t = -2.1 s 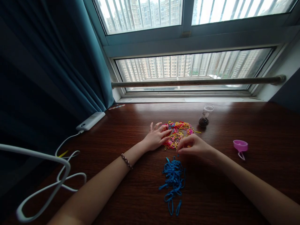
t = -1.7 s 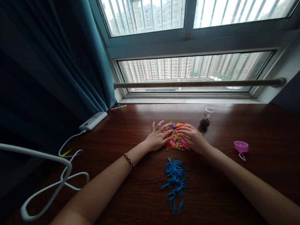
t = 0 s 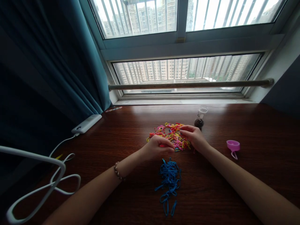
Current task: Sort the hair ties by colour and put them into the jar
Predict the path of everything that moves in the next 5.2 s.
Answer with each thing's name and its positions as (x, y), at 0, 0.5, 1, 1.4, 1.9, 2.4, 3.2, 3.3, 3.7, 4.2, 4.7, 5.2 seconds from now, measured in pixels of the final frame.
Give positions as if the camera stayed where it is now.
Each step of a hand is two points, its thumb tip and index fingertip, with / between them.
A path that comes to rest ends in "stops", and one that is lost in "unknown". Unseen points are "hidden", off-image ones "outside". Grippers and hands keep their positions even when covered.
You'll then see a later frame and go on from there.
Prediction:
left hand: (174, 152)/(175, 151) (168, 138)/(171, 133) (166, 138)/(170, 132) (167, 138)/(170, 133) (166, 137)/(169, 131) (168, 140)/(171, 136) (168, 140)/(169, 137) (168, 140)/(169, 136) (168, 140)/(169, 135) (158, 129)/(157, 128) (155, 125)/(156, 124) (174, 167)/(177, 168)
right hand: (181, 131)/(180, 129) (172, 160)/(168, 157) (174, 140)/(170, 132) (176, 136)/(174, 136) (177, 136)/(173, 130) (172, 142)/(170, 136) (171, 143)/(170, 135) (172, 142)/(170, 135) (177, 135)/(173, 135) (182, 129)/(181, 128) (171, 159)/(167, 160) (178, 135)/(177, 127)

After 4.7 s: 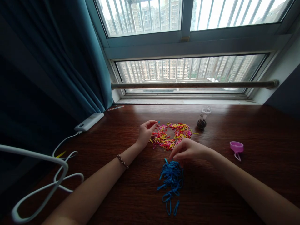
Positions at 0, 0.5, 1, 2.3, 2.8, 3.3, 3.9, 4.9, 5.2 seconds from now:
left hand: (158, 124)/(158, 123) (178, 167)/(180, 168) (167, 137)/(168, 128) (155, 123)/(156, 120) (157, 127)/(159, 120) (156, 129)/(157, 129) (158, 127)/(158, 127) (171, 150)/(174, 147) (164, 142)/(162, 131)
right hand: (175, 159)/(170, 160) (180, 135)/(180, 126) (172, 154)/(165, 143) (189, 126)/(185, 124) (187, 129)/(183, 127) (182, 133)/(179, 128) (183, 132)/(181, 129) (180, 138)/(178, 134) (182, 130)/(180, 128)

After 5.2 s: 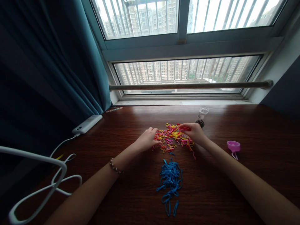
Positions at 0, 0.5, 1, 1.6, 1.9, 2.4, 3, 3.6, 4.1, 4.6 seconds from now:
left hand: (163, 143)/(161, 132) (164, 130)/(165, 129) (162, 129)/(166, 124) (155, 148)/(167, 131) (162, 138)/(164, 136) (164, 125)/(167, 122) (153, 143)/(154, 136) (163, 128)/(163, 127) (160, 133)/(160, 130) (156, 142)/(152, 138)
right hand: (181, 130)/(178, 129) (179, 125)/(175, 122) (175, 130)/(173, 124) (172, 137)/(170, 136) (177, 123)/(175, 121) (180, 125)/(178, 125) (183, 138)/(178, 136) (182, 122)/(177, 119) (184, 124)/(180, 121) (194, 130)/(191, 129)

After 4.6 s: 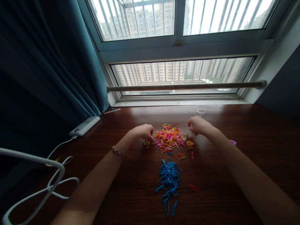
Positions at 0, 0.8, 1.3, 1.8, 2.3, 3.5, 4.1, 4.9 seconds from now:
small clear jar: (201, 112) (201, 112) (201, 112) (201, 112) (201, 112) (221, 155) (222, 157) (226, 162)
pile of blue hair ties: (169, 178) (169, 178) (169, 178) (169, 178) (169, 178) (170, 180) (172, 182) (172, 187)
left hand: (154, 142)/(151, 139) (165, 141)/(165, 139) (169, 156)/(171, 156) (167, 153)/(170, 156) (174, 157)/(174, 158) (167, 175)/(170, 161) (168, 186)/(172, 172) (168, 194)/(174, 170)
right hand: (192, 129)/(189, 129) (186, 160)/(186, 157) (184, 168)/(177, 162) unknown

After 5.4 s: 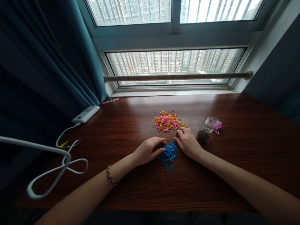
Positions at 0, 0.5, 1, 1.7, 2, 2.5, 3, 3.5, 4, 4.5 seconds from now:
small bunch of blue hair ties: hidden hidden hidden (170, 128) (170, 135) (170, 140) (168, 140) (170, 142) (168, 140) (173, 132)
left hand: (164, 150)/(167, 142) (165, 159)/(168, 145) (166, 155)/(169, 142) (169, 120)/(180, 130) (167, 126)/(177, 133) (166, 129)/(174, 133) (170, 134)/(173, 131) (167, 129)/(176, 133) (168, 127)/(180, 132) (171, 130)/(176, 133)
right hand: (177, 137)/(177, 135) (170, 154)/(167, 150) (172, 147)/(171, 146) (174, 129)/(172, 126) (172, 134)/(171, 131) (173, 134)/(171, 134) (175, 137)/(172, 139) (174, 135)/(170, 135) (170, 144)/(165, 142) (176, 133)/(173, 132)

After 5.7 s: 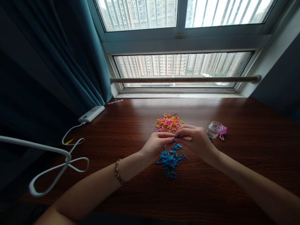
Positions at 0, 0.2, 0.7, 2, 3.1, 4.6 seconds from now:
small bunch of blue hair ties: (177, 137) (177, 136) (177, 137) (175, 135) (198, 121) (209, 139)
left hand: (176, 140)/(176, 136) (175, 139)/(173, 134) (175, 138)/(171, 134) (174, 137)/(173, 134) (177, 143)/(176, 139) (180, 146)/(178, 144)
right hand: (177, 139)/(175, 138) (176, 138)/(172, 136) (178, 130)/(174, 130) (175, 138)/(172, 135) (202, 122)/(201, 120) (216, 129)/(212, 128)

